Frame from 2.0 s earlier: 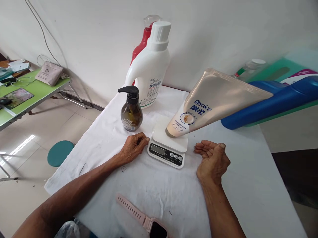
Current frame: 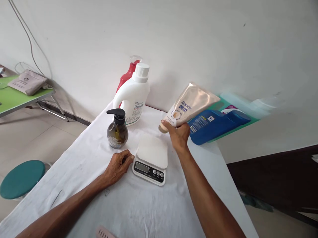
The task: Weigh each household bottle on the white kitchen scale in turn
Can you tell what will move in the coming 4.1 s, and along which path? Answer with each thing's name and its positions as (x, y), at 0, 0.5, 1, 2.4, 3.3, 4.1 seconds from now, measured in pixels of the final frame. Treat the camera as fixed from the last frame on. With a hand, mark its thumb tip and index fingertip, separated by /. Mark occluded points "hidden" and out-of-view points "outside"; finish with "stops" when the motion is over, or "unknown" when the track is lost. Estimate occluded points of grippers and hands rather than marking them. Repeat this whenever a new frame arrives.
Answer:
beige conditioner tube: (186, 107) (185, 101) hidden (183, 101) stops
dark olive pump bottle: (117, 131) (117, 131) (117, 131) (166, 137) (167, 134) (167, 134)
right hand: (160, 121)/(167, 121) (173, 105)/(177, 105) unknown

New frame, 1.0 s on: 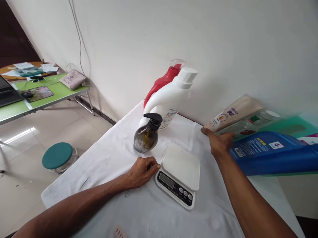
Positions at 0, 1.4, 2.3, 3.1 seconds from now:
dark olive pump bottle: (147, 136) (206, 155) (204, 150) (204, 150)

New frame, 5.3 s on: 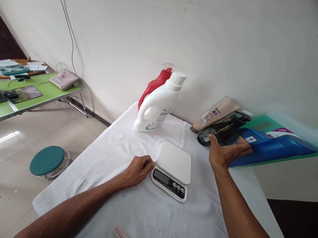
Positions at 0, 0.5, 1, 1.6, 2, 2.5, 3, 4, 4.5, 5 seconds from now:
white detergent jug: (159, 106) (160, 105) (161, 107) (174, 100) (233, 123) (229, 138) (221, 136) (215, 133) stops
left hand: (155, 163)/(147, 170) (156, 163)/(148, 170) (151, 110)/(141, 107) (154, 97)/(144, 106) (195, 115)/(182, 120) (196, 128)/(183, 134) (191, 126)/(184, 133) (147, 130)/(147, 139) stops

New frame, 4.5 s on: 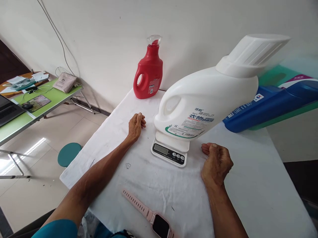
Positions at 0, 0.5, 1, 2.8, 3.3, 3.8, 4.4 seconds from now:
white detergent jug: (209, 99) (209, 99) (198, 100) (311, 118) (306, 115) stops
red detergent jug: (149, 71) (149, 71) (149, 71) (149, 71) (151, 73) (140, 90) (155, 88)
left hand: (141, 110)/(144, 119) (142, 109)/(144, 118) (186, 90)/(177, 102) (196, 69)/(181, 61) (152, 71)/(141, 81) (138, 88)/(126, 99) (145, 88)/(121, 107)
right hand: (211, 142)/(207, 146) (211, 141)/(208, 143) (198, 115)/(212, 98) (264, 136)/(300, 130) unknown

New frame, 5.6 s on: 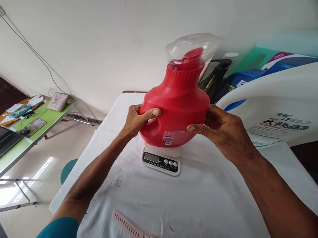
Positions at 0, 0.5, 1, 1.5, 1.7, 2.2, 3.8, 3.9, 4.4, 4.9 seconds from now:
red detergent jug: (175, 107) (175, 110) (173, 110) (173, 110) (173, 110) (173, 110) outside outside outside outside
left hand: (161, 108)/(142, 120) (150, 107)/(148, 113) (129, 120)/(132, 127) (129, 121)/(133, 128) (130, 121)/(133, 128) (126, 108)/(135, 115) (303, 128)/(245, 135) (314, 132)/(253, 137) (306, 134)/(254, 136) (221, 88)/(207, 99)
right hand: (183, 123)/(188, 108) (201, 129)/(202, 116) (212, 144)/(199, 143) (209, 145)/(196, 144) (208, 146)/(196, 144) (212, 131)/(205, 117) unknown

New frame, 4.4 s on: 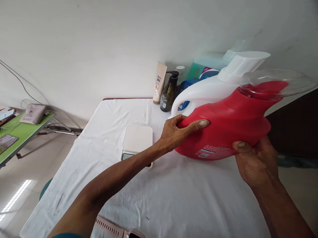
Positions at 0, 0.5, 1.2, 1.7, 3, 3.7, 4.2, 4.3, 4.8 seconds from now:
dark olive pump bottle: (169, 93) (169, 93) (171, 89) (159, 91) (139, 122) stops
left hand: (211, 122)/(192, 127) (168, 94)/(164, 102) (179, 95)/(167, 87) (167, 96)/(157, 86) (144, 133)/(138, 114) (118, 124)/(119, 130) (120, 125)/(119, 131) (119, 124)/(120, 130) (151, 138)/(136, 119)

